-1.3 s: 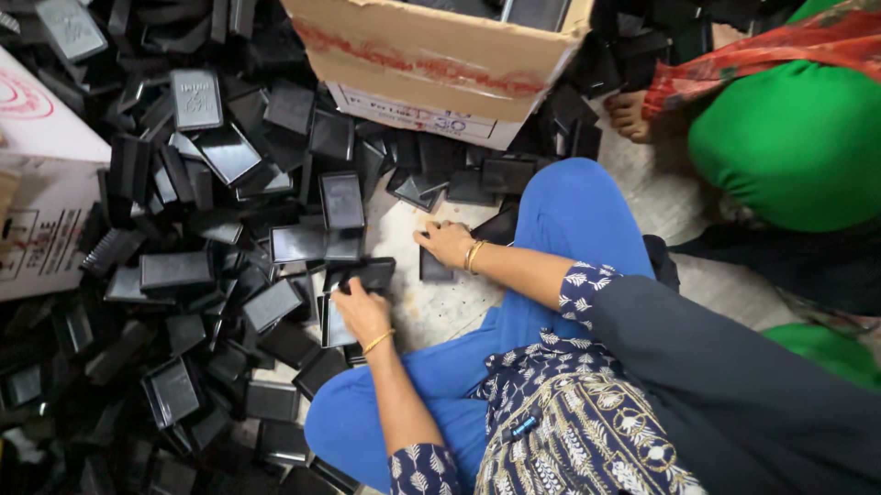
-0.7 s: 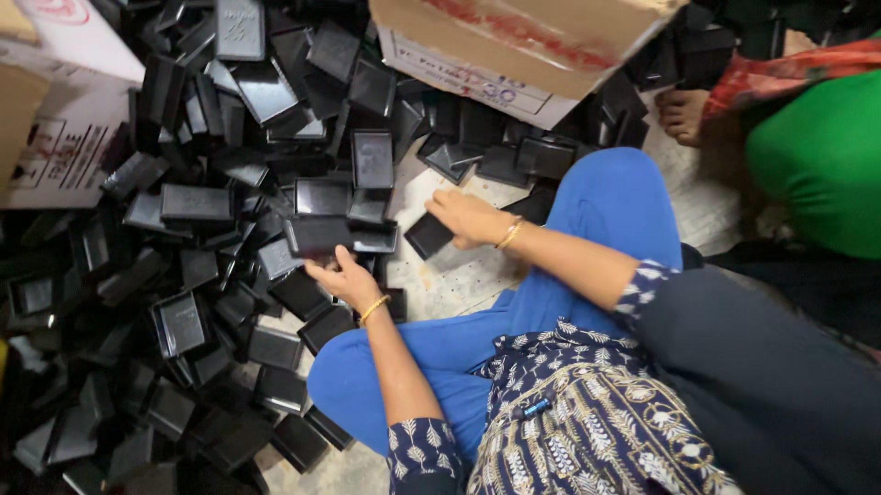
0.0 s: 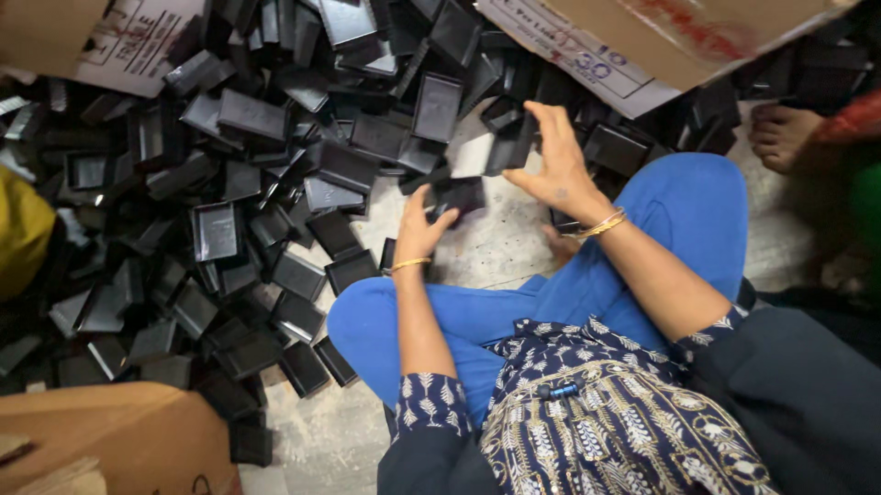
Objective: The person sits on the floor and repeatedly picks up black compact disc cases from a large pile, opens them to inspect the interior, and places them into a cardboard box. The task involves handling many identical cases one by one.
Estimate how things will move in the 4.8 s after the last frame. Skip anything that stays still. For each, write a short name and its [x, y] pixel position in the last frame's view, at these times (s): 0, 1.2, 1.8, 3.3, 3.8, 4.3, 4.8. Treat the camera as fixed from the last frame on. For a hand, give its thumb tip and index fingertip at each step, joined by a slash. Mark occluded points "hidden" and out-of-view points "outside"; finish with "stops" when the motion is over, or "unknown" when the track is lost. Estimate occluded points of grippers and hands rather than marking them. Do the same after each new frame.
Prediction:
black plastic case half: [511, 146] [483, 173] [463, 220] hidden hidden hidden hidden
black plastic case half: [457, 197] [333, 209] [444, 223] hidden hidden hidden hidden
black plastic case half: hidden hidden [581, 211] [581, 211] [534, 203] [514, 231] [490, 201]
black plastic case half: [303, 368] [303, 368] [303, 368] [303, 368] [305, 345] hidden hidden
left hand: [446, 214]/[418, 187] [342, 221]/[316, 198] [461, 250]/[412, 186] [313, 270]/[288, 261] [355, 312]/[313, 317] [305, 208]/[252, 201] [239, 425]/[226, 468]
right hand: [510, 175]/[529, 105] [482, 207]/[471, 137] [478, 247]/[450, 195] outside [543, 204]/[501, 175] [529, 227]/[481, 214] [489, 189]/[481, 171]

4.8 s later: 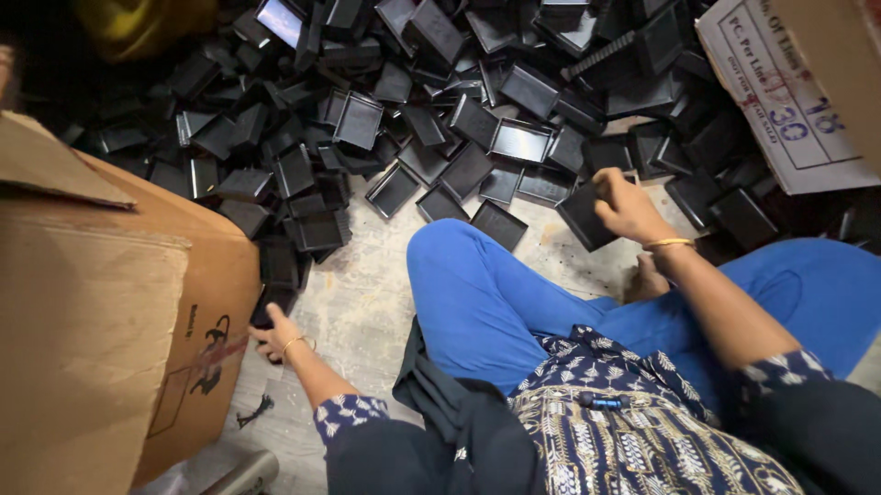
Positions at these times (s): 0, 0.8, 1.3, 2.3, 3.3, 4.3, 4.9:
black plastic case half: [592, 214] [618, 188] [583, 201] [638, 281] [648, 315] [693, 382] [641, 335]
black plastic case half: hidden hidden hidden [625, 272] [647, 309] [683, 376] [645, 334]
left hand: [270, 296]/[240, 328] [500, 104]/[456, 49] [340, 191]/[312, 189] [624, 337]/[639, 322] [623, 337]/[625, 305] [700, 446]/[687, 363] [601, 349]/[607, 320]
right hand: [599, 203]/[600, 183] [675, 161]/[612, 157] [636, 171]/[596, 162] [703, 251]/[650, 219] [682, 324]/[702, 251] [731, 409]/[720, 348] [675, 353]/[690, 324]

